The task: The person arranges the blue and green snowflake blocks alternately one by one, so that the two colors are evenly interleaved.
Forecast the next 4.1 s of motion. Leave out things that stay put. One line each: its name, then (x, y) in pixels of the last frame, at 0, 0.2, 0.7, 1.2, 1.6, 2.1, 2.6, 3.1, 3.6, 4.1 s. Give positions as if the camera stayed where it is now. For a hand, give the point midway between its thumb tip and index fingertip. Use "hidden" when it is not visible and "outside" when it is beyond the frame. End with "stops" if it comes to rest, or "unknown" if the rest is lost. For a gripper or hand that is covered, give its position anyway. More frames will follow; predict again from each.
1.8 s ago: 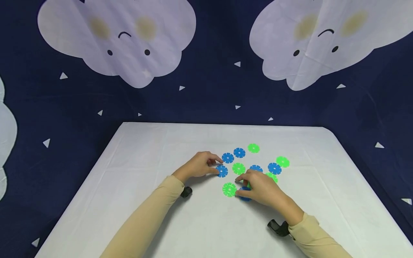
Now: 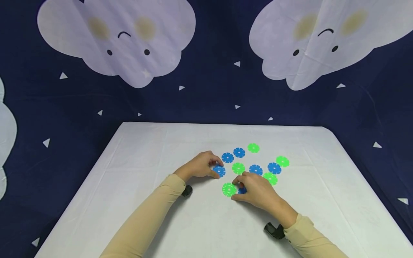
blue snowflake block: (219, 171) (218, 171) (217, 170) (215, 170) (208, 169) (191, 159) (155, 148) (144, 150) stops
left hand: (222, 173) (222, 173) (221, 172) (218, 173) (211, 172) (194, 161) (159, 149) (147, 151) stops
right hand: (234, 193) (233, 193) (232, 193) (231, 192) (230, 192) (230, 191) (229, 190) (226, 190) (225, 191) (223, 192)

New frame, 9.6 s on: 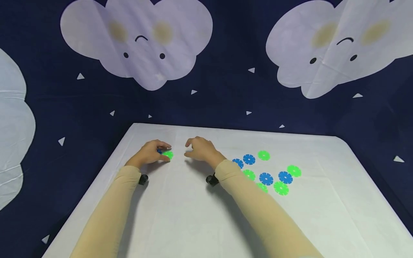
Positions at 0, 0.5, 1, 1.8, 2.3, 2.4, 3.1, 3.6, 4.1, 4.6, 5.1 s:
blue snowflake block: (237, 163) (237, 163) (237, 163) (237, 163) (236, 163) (236, 163) (236, 163) (235, 163) (232, 162) (231, 162) (221, 157)
right hand: (186, 150) (205, 147) (226, 155) (237, 165) (237, 165) (237, 165) (238, 165) (237, 164) (232, 164) (231, 165) (221, 159)

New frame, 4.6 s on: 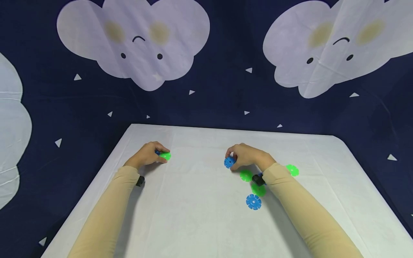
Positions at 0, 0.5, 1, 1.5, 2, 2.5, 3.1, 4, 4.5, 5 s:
blue snowflake block: (229, 162) (219, 157) (201, 152) (186, 153) (178, 156) stops
right hand: (230, 165) (219, 159) (199, 153) (185, 154) (177, 157) (176, 156) (175, 156) (176, 156) (176, 156) (189, 153)

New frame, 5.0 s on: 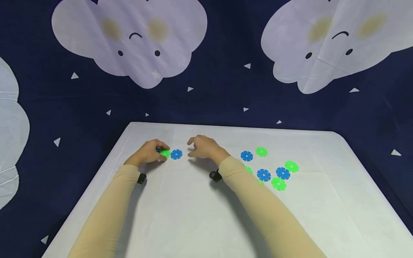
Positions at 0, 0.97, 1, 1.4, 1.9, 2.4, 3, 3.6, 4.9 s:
left hand: (168, 154) (177, 154) stops
right hand: (188, 150) (224, 151) (226, 151) (237, 161) (246, 171) (247, 172) (247, 172) (244, 171) (242, 171)

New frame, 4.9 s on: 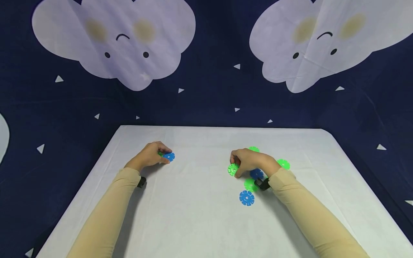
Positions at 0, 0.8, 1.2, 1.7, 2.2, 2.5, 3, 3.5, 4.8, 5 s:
green snowflake block: (234, 170) (233, 171) (233, 171) (224, 165) (208, 157) (199, 156) (187, 157) (182, 158) stops
right hand: (235, 171) (235, 174) (234, 174) (225, 167) (208, 158) (199, 158) (186, 158) (181, 159) stops

